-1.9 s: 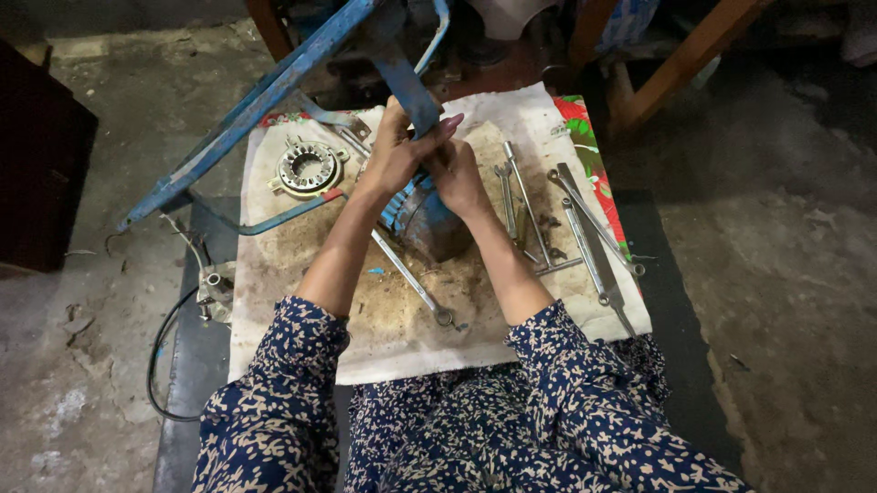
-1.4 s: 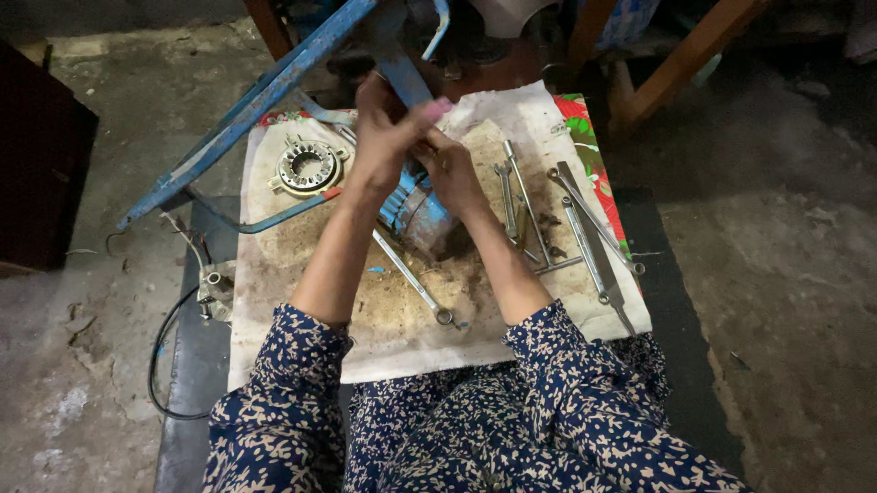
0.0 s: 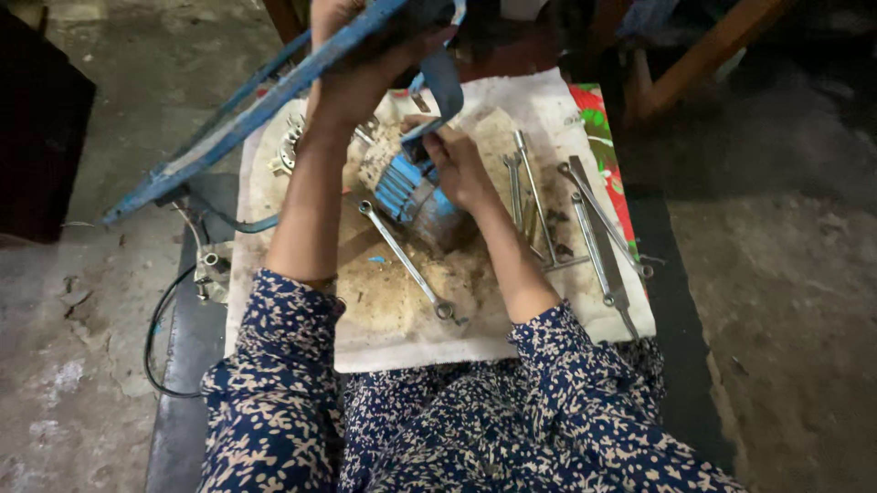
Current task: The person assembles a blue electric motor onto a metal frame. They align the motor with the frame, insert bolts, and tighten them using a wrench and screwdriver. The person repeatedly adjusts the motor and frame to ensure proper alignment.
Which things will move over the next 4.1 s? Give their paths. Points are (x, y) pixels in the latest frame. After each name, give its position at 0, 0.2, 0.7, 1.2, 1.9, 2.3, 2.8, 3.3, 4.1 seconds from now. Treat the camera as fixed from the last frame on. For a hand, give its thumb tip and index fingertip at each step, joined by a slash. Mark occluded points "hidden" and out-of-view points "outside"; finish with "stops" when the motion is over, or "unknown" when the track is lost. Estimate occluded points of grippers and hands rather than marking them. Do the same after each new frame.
blue metal ring frame with legs: (290, 85) (286, 82) (290, 76) (285, 66) (280, 67) (265, 65) (245, 67) stops
left hand: (440, 39)/(425, 4) (443, 37)/outside (440, 39)/outside (461, 83)/(449, 114) (454, 106)/(436, 119) (453, 96)/(443, 121) (447, 87)/(465, 86) (451, 91)/(468, 87) (459, 90)/(466, 79)
right hand: (423, 134)/(408, 121) (426, 147)/(409, 125) (423, 142)/(410, 126) (430, 152)/(427, 151) (424, 148)/(423, 138) (417, 143)/(419, 127) (422, 145)/(421, 123) (415, 146)/(415, 124) (406, 170)/(408, 137)

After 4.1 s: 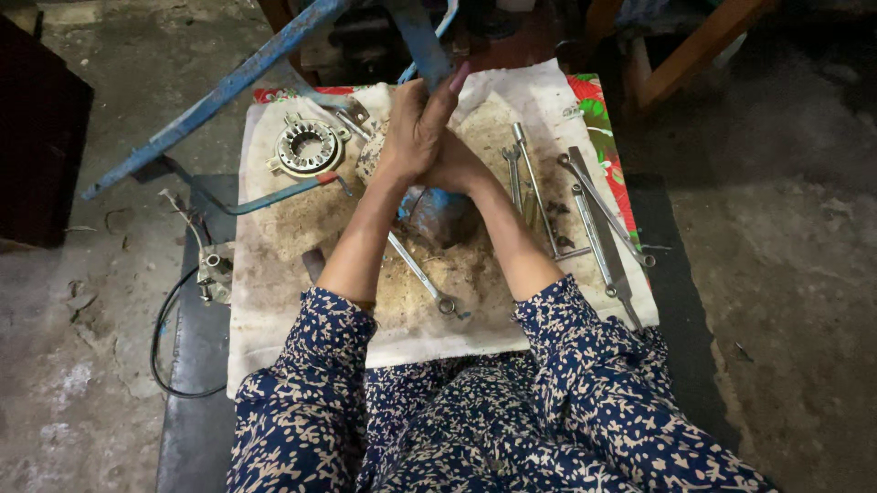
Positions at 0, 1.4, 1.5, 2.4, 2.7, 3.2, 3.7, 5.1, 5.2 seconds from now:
blue metal ring frame with legs: (244, 75) (253, 56) (251, 54) (267, 50) (265, 45) (270, 53) (269, 50) (225, 50) (218, 55)
left hand: (455, 86)/(462, 76) (447, 79)/(435, 123) (446, 80)/(438, 121) (459, 73)/(457, 113) (475, 67)/(458, 109) (461, 77)/(449, 115) (459, 76)/(445, 114) (452, 49)/(442, 98) (450, 46)/(441, 95)
right hand: (404, 169)/(406, 136) (415, 176)/(419, 158) (415, 175)/(420, 157) (418, 177)/(435, 108) (412, 193)/(422, 167) (410, 174)/(422, 152) (414, 166)/(430, 126) (430, 134)/(436, 129) (431, 136)/(432, 125)

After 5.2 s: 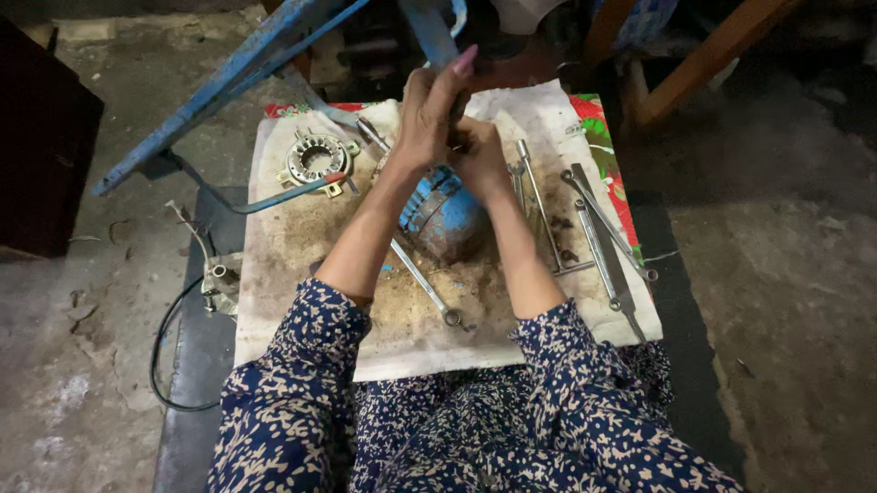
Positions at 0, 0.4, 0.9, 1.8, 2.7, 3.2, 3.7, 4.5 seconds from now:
blue metal ring frame with legs: (236, 74) (256, 83) (272, 89) (260, 80) (253, 83) (249, 86) (244, 83) (239, 81)
left hand: (457, 69)/(447, 114) (472, 91)/(452, 132) (463, 114)/(473, 123) (479, 95)/(487, 112) (475, 93)/(476, 114) (471, 88)/(461, 119) (473, 94)/(466, 109) (471, 92)/(471, 97)
right hand: (436, 152)/(438, 142) (438, 157)/(442, 156) (436, 155)/(436, 152) (444, 162)/(439, 150) (439, 168)/(435, 148) (434, 169)/(436, 143) (437, 170)/(437, 142) (438, 159)/(438, 144)

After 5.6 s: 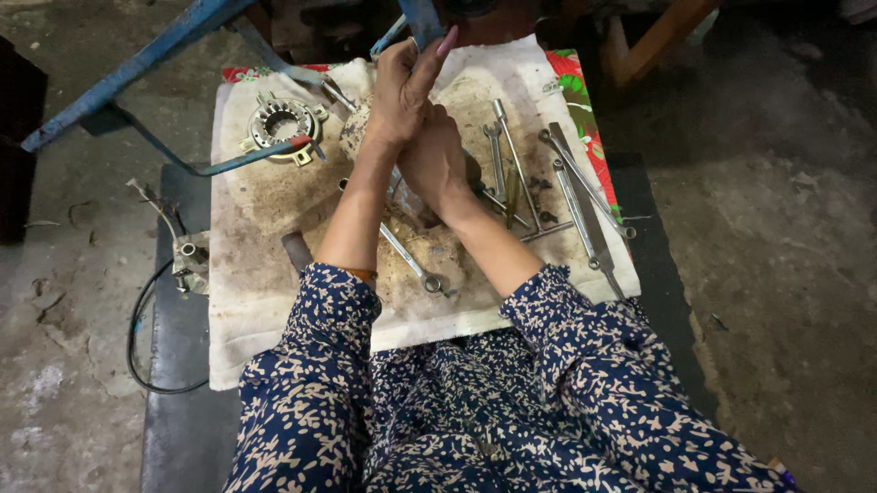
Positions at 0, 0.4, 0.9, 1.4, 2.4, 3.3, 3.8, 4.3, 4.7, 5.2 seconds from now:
blue metal ring frame with legs: (164, 48) (153, 58) (165, 53) (163, 53) (231, 45) (204, 107) (175, 74) (136, 73) (289, 108) (303, 126)
blue electric motor: (406, 178) (405, 180) (405, 179) (421, 166) (423, 165) (400, 173) (411, 152) (441, 179) (461, 182) (465, 220)
left hand: (443, 50)/(454, 25) (439, 51)/(451, 24) (442, 41)/(447, 34) (437, 38)/(444, 47) (406, 66)/(413, 71) (358, 113)/(358, 142) (340, 114)/(342, 145) (333, 116)/(327, 146) (406, 137)/(393, 135) (403, 193)/(381, 181)
right hand: (400, 133)/(403, 119) (398, 138)/(404, 126) (402, 130)/(409, 122) (541, 165)/(549, 163) (401, 163)/(395, 90) (356, 125)/(364, 106) (356, 127)/(384, 109) (404, 153)/(430, 128) (438, 182)/(461, 150) (459, 267)/(486, 222)

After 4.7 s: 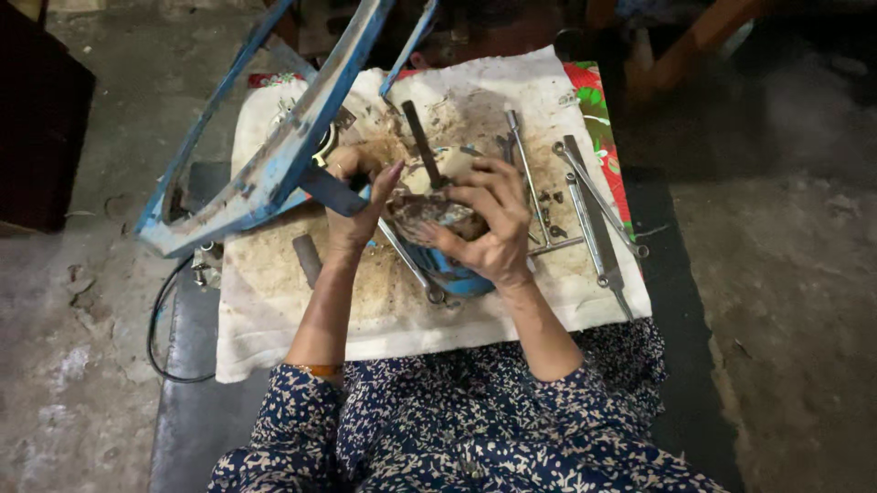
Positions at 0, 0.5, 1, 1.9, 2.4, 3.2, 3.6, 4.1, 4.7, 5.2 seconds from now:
blue metal ring frame with legs: (281, 144) (305, 151) (313, 158) (301, 157) (301, 152) (287, 171) (290, 166) (289, 151) (301, 137) (303, 162)
blue electric motor: (444, 230) (449, 267) (457, 263) (448, 206) (444, 173) (420, 198) (420, 198) (413, 196) (432, 166) (415, 196)
left hand: (399, 172)/(387, 169) (403, 219)/(381, 205) (397, 267)/(403, 254) (392, 233)/(401, 215) (395, 201)/(389, 190) (363, 254)/(378, 241) (337, 234)/(348, 215) (340, 206)/(349, 202) (368, 196)/(371, 193) (363, 229)/(371, 222)
right hand: (424, 226)/(449, 192) (442, 313)/(473, 267) (501, 306)/(512, 232) (518, 141)/(473, 144) (512, 115)/(471, 122) (413, 73)/(410, 60) (422, 59)/(413, 51) (385, 167)/(384, 164) (463, 58)/(455, 90) (392, 126)/(387, 111)

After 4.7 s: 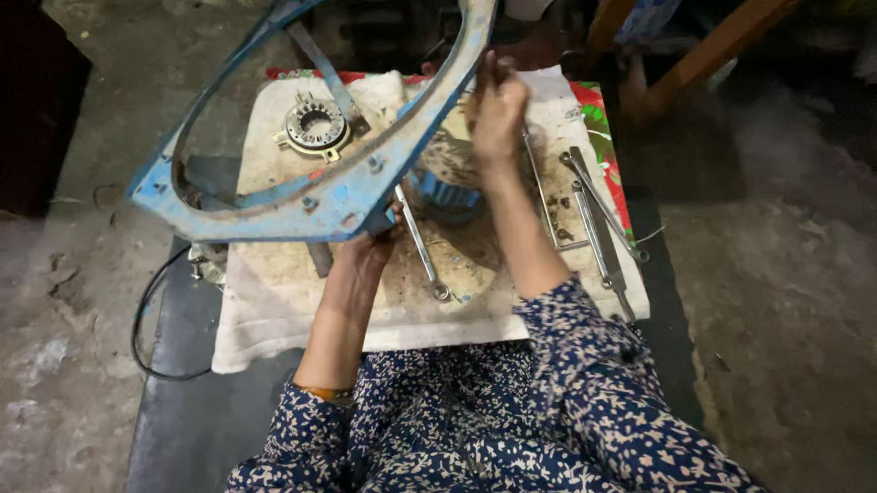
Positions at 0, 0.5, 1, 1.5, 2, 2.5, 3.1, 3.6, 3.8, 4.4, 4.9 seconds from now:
blue metal ring frame with legs: (322, 123) (323, 147) (337, 144) (333, 151) (337, 145) (335, 153) (318, 172) (333, 154) (333, 160) (328, 149) (327, 164)
blue electric motor: (449, 157) (434, 184) (421, 174) (420, 167) stops
left hand: (383, 184)/(385, 182) (377, 216)/(384, 210) (399, 217)/(399, 210) (394, 209)/(393, 203) (393, 207)/(391, 201) (376, 217)/(364, 207) (360, 219)/(351, 210) (369, 248)/(367, 237) (348, 217)/(365, 214) (372, 227)/(377, 226) (366, 221)/(371, 217)
right hand: (489, 55)/(478, 86) (418, 114)/(413, 101) (391, 130)/(400, 126) (496, 153)/(490, 117) (520, 80)/(501, 82) (524, 123)/(513, 112) (470, 210)/(474, 198) (468, 208)/(474, 193) (482, 199)/(481, 185) (516, 107)/(519, 54) (504, 87)/(510, 26)

